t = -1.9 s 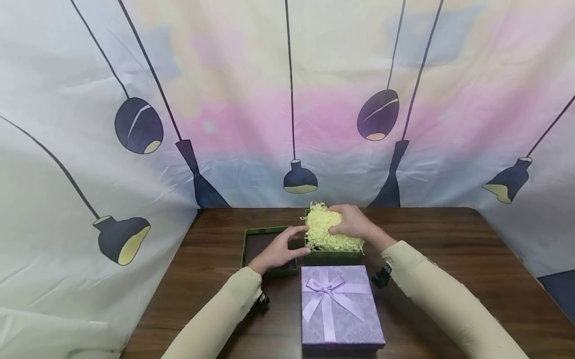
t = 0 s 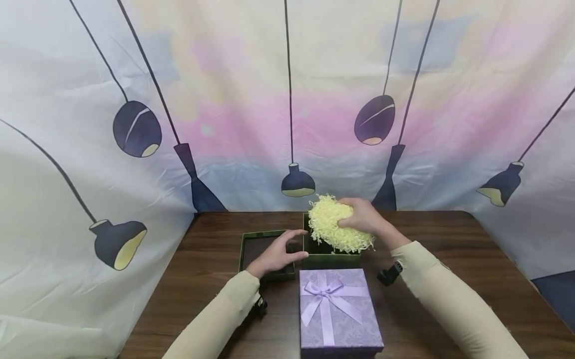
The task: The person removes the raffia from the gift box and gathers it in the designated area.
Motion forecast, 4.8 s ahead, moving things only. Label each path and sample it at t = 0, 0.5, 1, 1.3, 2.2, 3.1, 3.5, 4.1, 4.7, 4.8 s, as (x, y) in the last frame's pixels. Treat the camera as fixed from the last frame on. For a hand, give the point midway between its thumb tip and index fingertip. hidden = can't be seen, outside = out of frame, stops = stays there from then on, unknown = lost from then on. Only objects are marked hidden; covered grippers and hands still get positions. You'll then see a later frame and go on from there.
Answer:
bunch of yellow raffia: (337, 225) (340, 223) (346, 219) (352, 217) (376, 221) (392, 233) (395, 237) (398, 241) stops
right hand: (332, 212) (336, 209) (341, 207) (347, 205) (373, 208) (389, 220) (391, 224) (391, 229) stops

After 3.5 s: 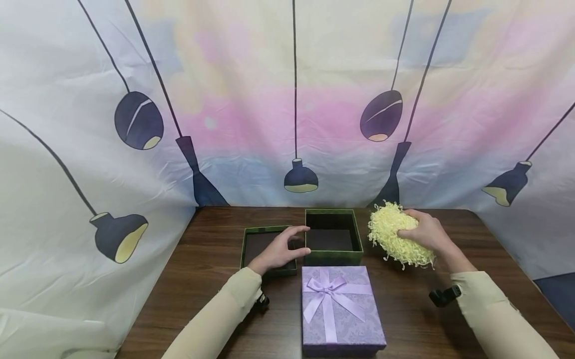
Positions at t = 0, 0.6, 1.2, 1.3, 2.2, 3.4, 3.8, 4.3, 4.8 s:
bunch of yellow raffia: (399, 235) (402, 240) (404, 244) (404, 244) (405, 249) (405, 254) (407, 254) (412, 254) (412, 254)
right hand: (394, 222) (394, 228) (395, 231) (394, 232) (396, 237) (393, 243) (393, 242) (394, 240) (396, 235)

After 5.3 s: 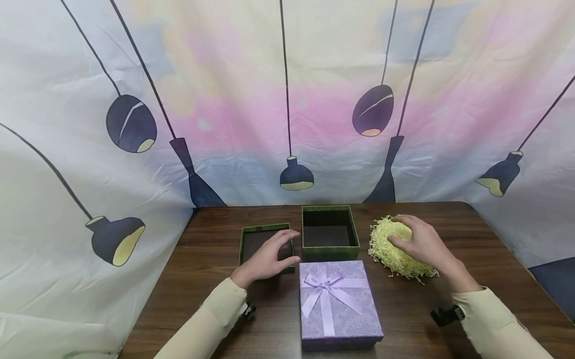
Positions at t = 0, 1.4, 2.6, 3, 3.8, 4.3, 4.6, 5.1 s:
left hand: (293, 247) (293, 269) (294, 285) (294, 288) (296, 296) stops
right hand: (385, 228) (364, 255) (361, 273) (358, 278) stops

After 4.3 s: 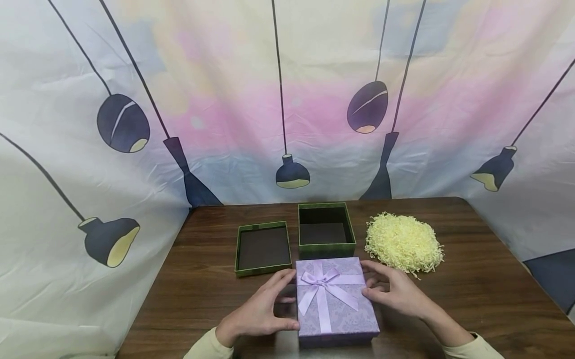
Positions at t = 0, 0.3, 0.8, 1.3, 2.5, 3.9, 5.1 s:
purple gift box lid with ribbon bow: (335, 295) (336, 296) (335, 297) (335, 298) (334, 295) (332, 284) (309, 268)
left hand: (293, 297) (292, 297) (292, 296) (292, 297) (289, 294) (285, 286) (260, 275)
right hand: (355, 278) (355, 278) (355, 279) (356, 281) (357, 273) (356, 262) (336, 250)

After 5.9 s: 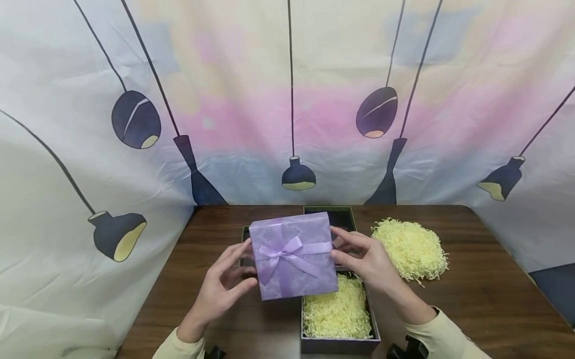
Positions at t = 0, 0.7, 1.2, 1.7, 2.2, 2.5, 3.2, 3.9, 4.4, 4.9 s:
purple gift box lid with ribbon bow: (293, 256) (274, 253) (263, 263) (259, 269) (256, 271) (254, 272) (248, 277) (245, 285) (242, 291) (243, 296)
left hand: (246, 262) (223, 262) (216, 263) (211, 266) (206, 278) (203, 280) (198, 292) (196, 304) (193, 311) (193, 322)
right hand: (324, 243) (309, 250) (297, 265) (286, 281) (280, 286) (277, 291) (270, 298) (266, 305) (264, 310) (262, 314)

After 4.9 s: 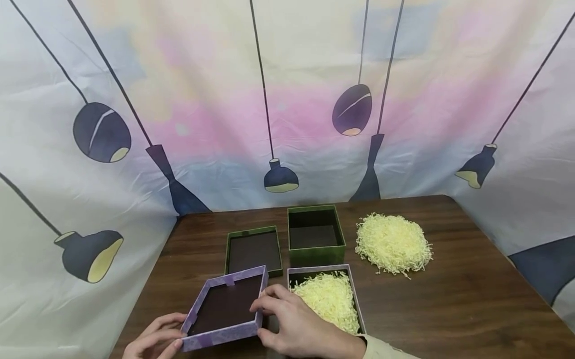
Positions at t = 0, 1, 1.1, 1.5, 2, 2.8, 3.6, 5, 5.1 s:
purple gift box lid with ribbon bow: (226, 307) (224, 310) (224, 311) (223, 312) (224, 314) (224, 317) (235, 323) stops
left hand: (176, 339) (175, 342) (175, 341) (175, 337) (178, 336) (176, 338) (182, 325) (235, 302) (239, 301)
right hand: (248, 325) (242, 322) (243, 323) (242, 324) (244, 323) (245, 326) (242, 319) (279, 291) (282, 291)

